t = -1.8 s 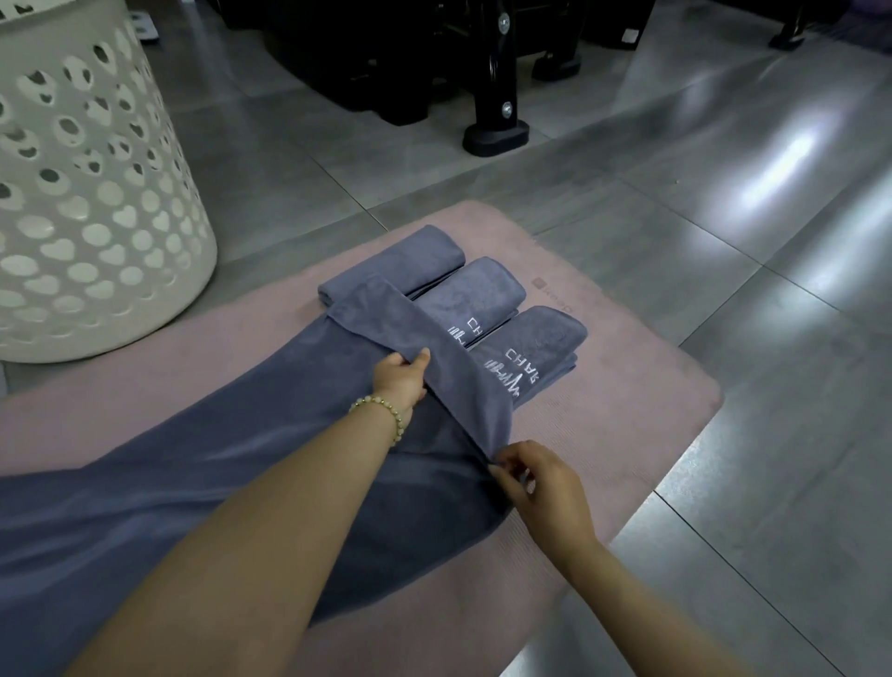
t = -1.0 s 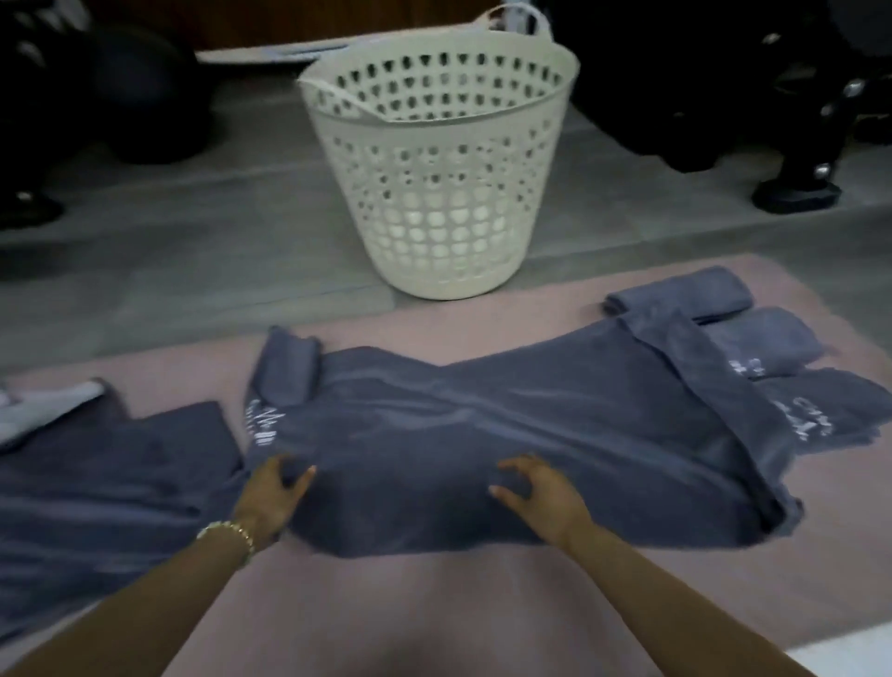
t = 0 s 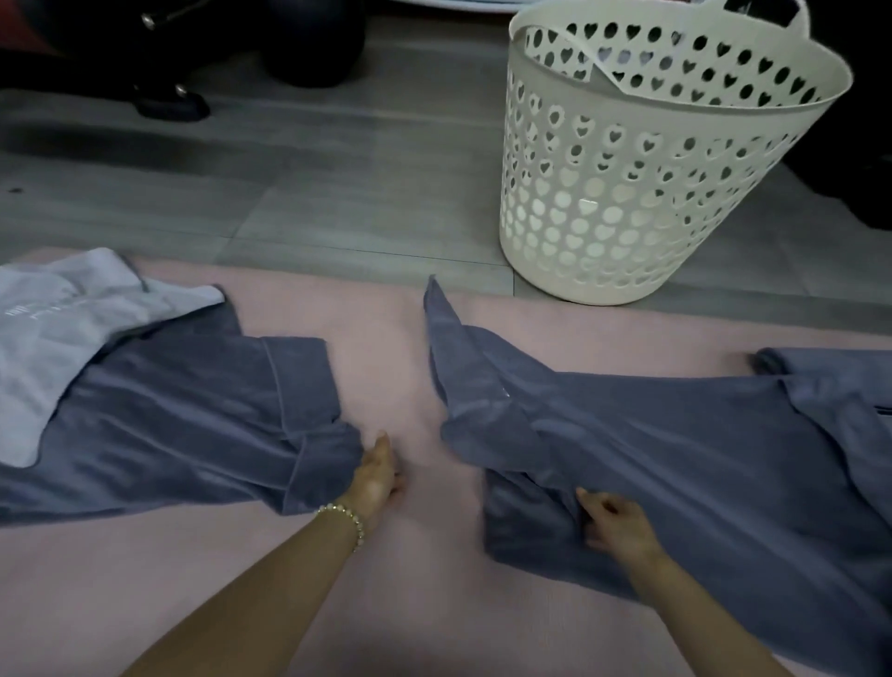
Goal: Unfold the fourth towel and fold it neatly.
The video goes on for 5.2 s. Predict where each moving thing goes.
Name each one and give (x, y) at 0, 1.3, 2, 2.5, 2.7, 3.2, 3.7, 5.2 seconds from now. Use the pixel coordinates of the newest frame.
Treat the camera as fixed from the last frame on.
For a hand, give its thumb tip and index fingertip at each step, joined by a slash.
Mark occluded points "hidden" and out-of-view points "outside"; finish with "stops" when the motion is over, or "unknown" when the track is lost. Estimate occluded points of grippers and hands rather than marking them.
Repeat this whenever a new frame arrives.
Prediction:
dark gray towel with white logo: (669, 482) (645, 496) (697, 498) (693, 502) (698, 497) (777, 528) (726, 503) (753, 523)
left hand: (380, 426)/(392, 453) (479, 425)/(489, 447) (565, 452)/(546, 428) (748, 496)/(721, 469) (808, 535)/(800, 513) outside outside (809, 440)/(778, 461)
right hand: (578, 492)/(580, 513) (524, 430)/(481, 452) (645, 481)/(631, 473) (816, 567)/(832, 568) (807, 609)/(823, 631) outside outside outside/(835, 458)

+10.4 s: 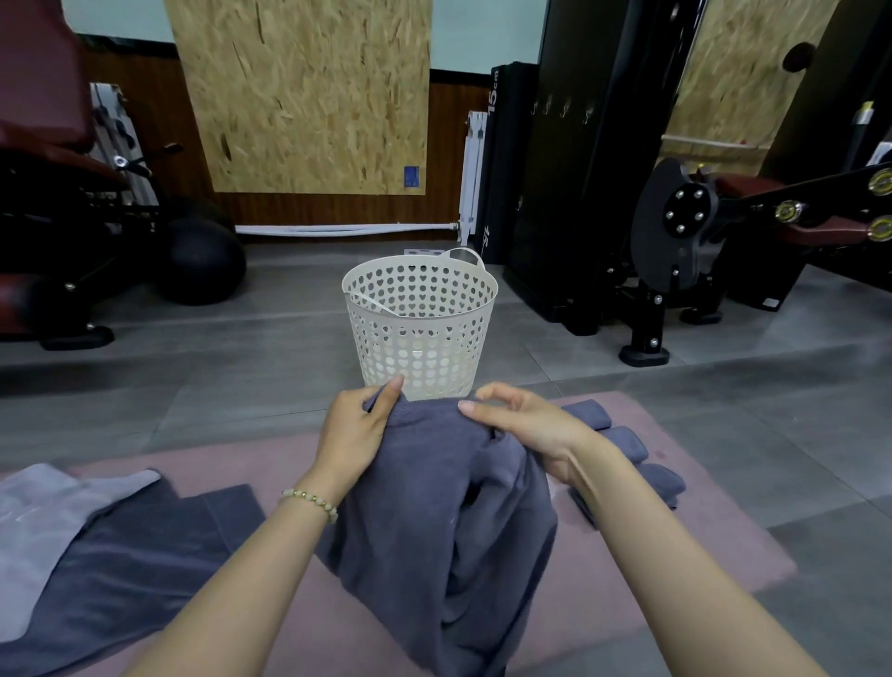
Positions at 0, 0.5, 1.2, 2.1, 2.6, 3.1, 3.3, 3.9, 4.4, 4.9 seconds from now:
dark gray towel with white logo: (443, 523) (439, 510) (457, 518) (443, 537) (383, 459) (356, 430) (333, 438) (374, 433) (362, 449) (417, 504)
left hand: (400, 374)/(370, 417) (427, 378)/(437, 429) (412, 384)/(440, 390) (455, 407)/(470, 428) (266, 276)/(288, 294) (208, 218)/(236, 247) (228, 190)/(258, 217) (211, 175)/(244, 199) (202, 230)/(225, 253) (293, 359)/(307, 374)
right hand: (456, 408)/(473, 410) (438, 426)/(459, 401) (446, 403)/(446, 405) (453, 388)/(451, 394) (475, 406)/(475, 384) (477, 383)/(449, 364) (488, 402)/(463, 393) (465, 365)/(516, 384) (545, 335)/(566, 362) (537, 364)/(543, 389)

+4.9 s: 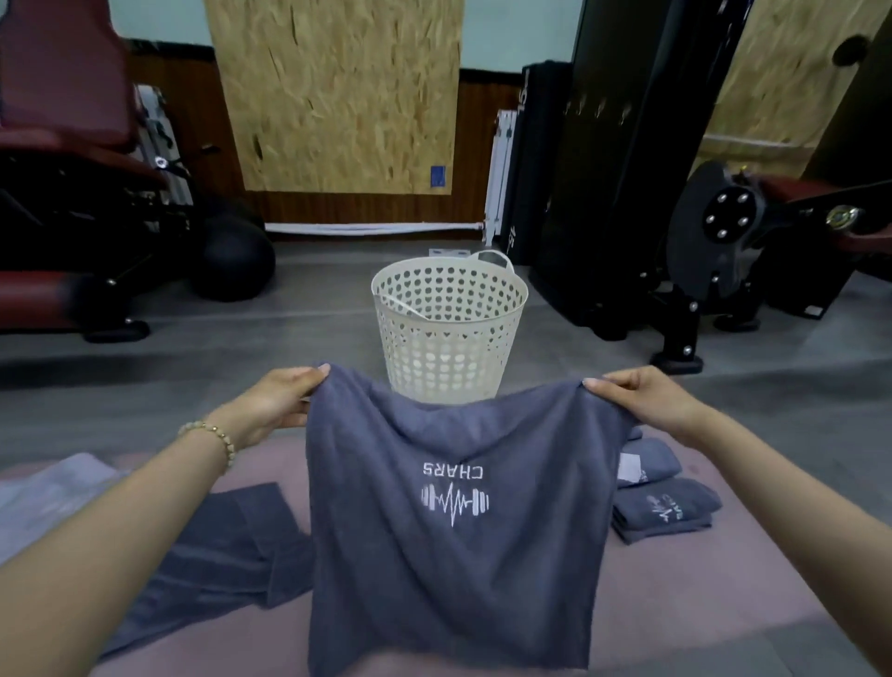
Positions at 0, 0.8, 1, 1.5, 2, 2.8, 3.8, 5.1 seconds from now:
dark gray towel with white logo: (457, 523) (459, 501) (459, 501) (456, 521) (456, 523) (459, 481) (464, 539) (464, 521)
left hand: (330, 367)/(344, 382) (406, 456)/(380, 444) (385, 529)/(360, 547) (383, 558)/(373, 560) (361, 557)/(358, 572) (364, 491)/(343, 509) (372, 598)/(369, 596) (387, 485)/(384, 490)
right hand: (580, 380)/(585, 406) (538, 459)/(546, 450) (533, 533)/(549, 522) (538, 590)/(554, 579) (558, 595)/(558, 603) (552, 519)/(549, 525) (548, 607)/(565, 614) (533, 488)/(539, 491)

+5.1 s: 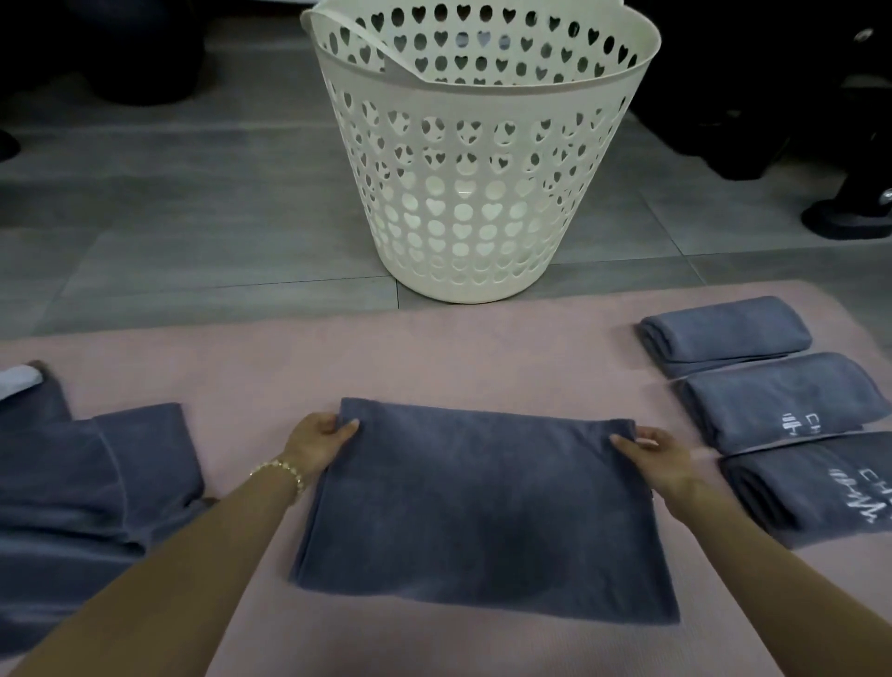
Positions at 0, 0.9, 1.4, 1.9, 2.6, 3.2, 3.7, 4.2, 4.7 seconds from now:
dark gray towel with white logo: (485, 510) (484, 514) (487, 512) (534, 513) (572, 518) (570, 525) (586, 537) (602, 596) (582, 583)
left hand: (356, 421)/(353, 425) (325, 528)/(311, 531) (356, 499)/(363, 513) (493, 485)/(474, 410) (548, 533)/(515, 460) (552, 452)/(503, 442) (557, 461)/(575, 470) (565, 563)/(534, 552) (505, 510)/(503, 526)
right hand: (611, 440)/(619, 443) (647, 575)/(656, 589) (513, 558)/(521, 529) (579, 520)/(562, 526) (622, 515)/(623, 529) (619, 590)/(650, 603) (640, 573)/(621, 557) (681, 620)/(685, 668) (686, 610)/(695, 600)

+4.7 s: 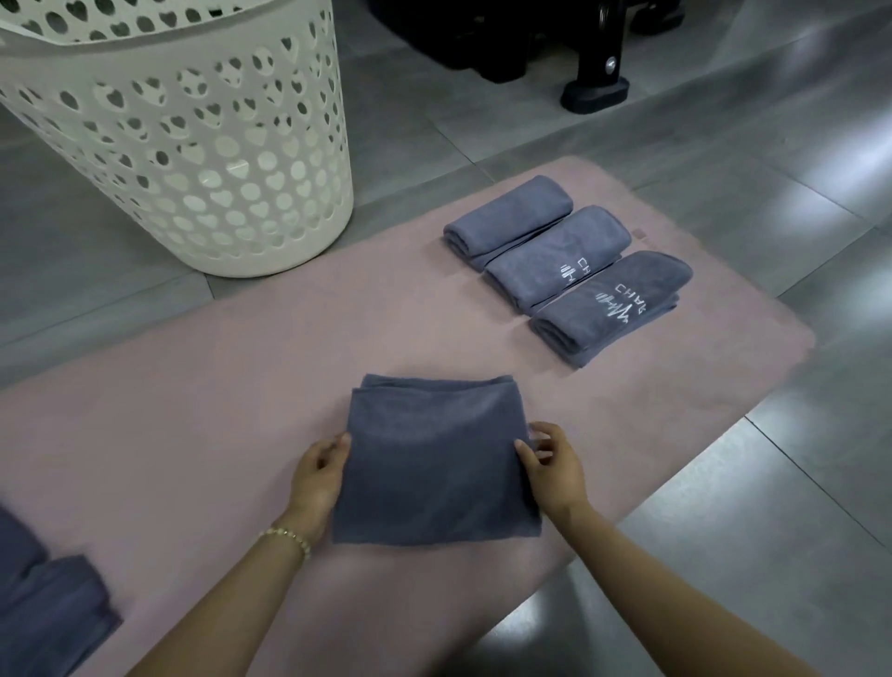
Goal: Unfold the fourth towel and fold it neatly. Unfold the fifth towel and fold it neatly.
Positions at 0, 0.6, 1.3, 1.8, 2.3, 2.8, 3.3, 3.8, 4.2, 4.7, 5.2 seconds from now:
dark gray towel with white logo: (436, 461) (442, 458) (440, 467) (436, 465) (434, 467) (462, 418) (625, 375) (622, 381) (616, 375) (637, 354) (637, 354)
left hand: (354, 434)/(359, 448) (413, 564)/(431, 474) (356, 437)/(362, 444) (353, 446)/(338, 468) (365, 455)/(383, 477) (462, 393)/(456, 383) (527, 379)/(503, 358) (521, 415)/(494, 388) (522, 419)/(495, 390) (366, 407)/(352, 381) (16, 649)/outside
right hand: (516, 442)/(525, 432) (474, 552)/(464, 481) (494, 444)/(497, 443) (493, 421)/(508, 420) (424, 443)/(439, 419) (482, 395)/(460, 416) (666, 355)/(653, 357) (654, 370)/(657, 369) (643, 366)/(662, 378) (506, 338)/(538, 300) (141, 536)/(172, 493)

